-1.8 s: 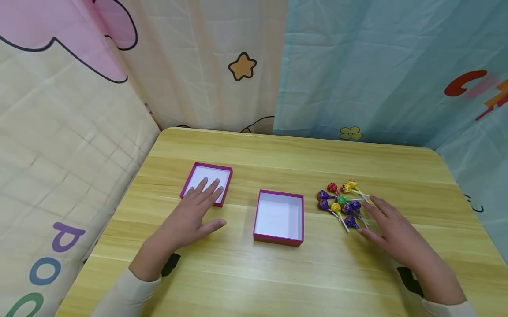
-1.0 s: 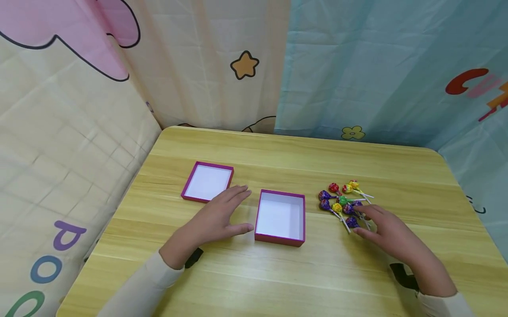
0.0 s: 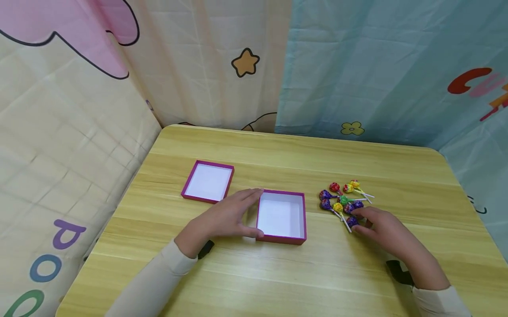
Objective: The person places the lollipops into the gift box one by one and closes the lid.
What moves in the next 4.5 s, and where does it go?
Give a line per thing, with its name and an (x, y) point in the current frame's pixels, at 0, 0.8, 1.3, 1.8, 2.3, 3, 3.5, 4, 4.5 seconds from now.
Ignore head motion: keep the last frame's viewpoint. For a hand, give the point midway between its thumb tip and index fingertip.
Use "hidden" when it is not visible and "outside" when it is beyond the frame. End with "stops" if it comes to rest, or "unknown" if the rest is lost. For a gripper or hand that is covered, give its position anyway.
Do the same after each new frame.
purple lollipop: (352, 222) (352, 224) (353, 223) (346, 214) (334, 210) (326, 202) (323, 196) (302, 195) (283, 202)
right hand: (351, 224) (350, 227) (351, 225) (344, 217) (333, 214) (323, 204) (319, 198) (301, 199) (282, 205)

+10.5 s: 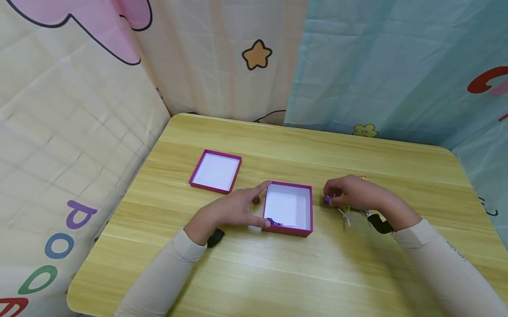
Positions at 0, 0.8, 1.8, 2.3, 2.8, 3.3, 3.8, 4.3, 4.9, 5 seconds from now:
purple lollipop: (328, 200) (325, 199) (300, 195) (283, 197) (278, 208) (277, 215) stops
right hand: (326, 202) (323, 201) (297, 200) (281, 201) (276, 211) (275, 218) stops

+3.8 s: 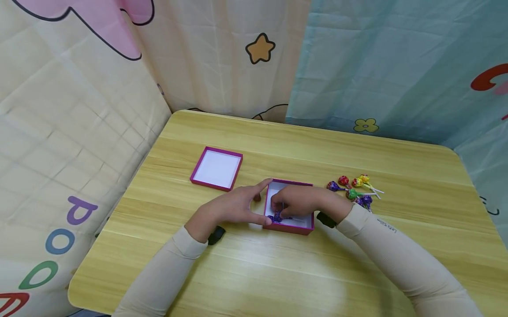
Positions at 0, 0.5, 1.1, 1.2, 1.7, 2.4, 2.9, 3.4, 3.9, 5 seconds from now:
right hand: (277, 217) (277, 218) (277, 217) (277, 218) (277, 215) (303, 201) (331, 197) (347, 201) (349, 205) (345, 212)

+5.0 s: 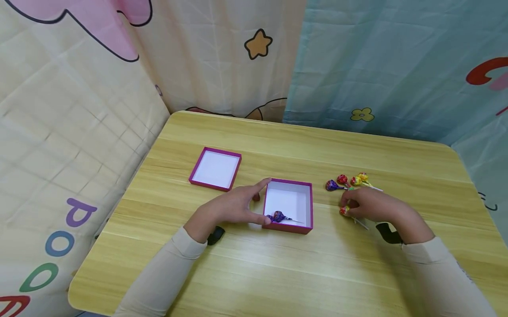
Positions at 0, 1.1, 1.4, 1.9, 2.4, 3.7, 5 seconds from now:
yellow lollipop: (345, 210) (335, 209) (332, 207) (319, 204) (303, 201) (276, 203) (270, 206)
right hand: (341, 213) (333, 213) (332, 212) (318, 209) (300, 205) (275, 204) (270, 207)

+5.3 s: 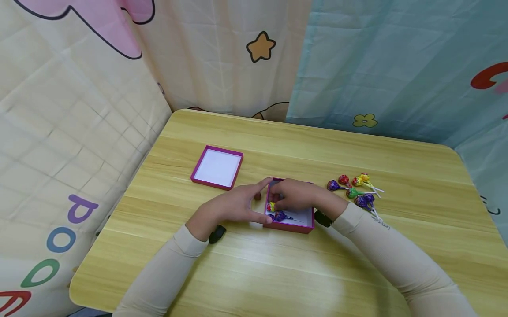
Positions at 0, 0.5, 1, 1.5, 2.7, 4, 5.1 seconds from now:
right hand: (271, 208) (270, 208) (273, 207) (284, 194) (329, 179) (330, 188) (326, 183)

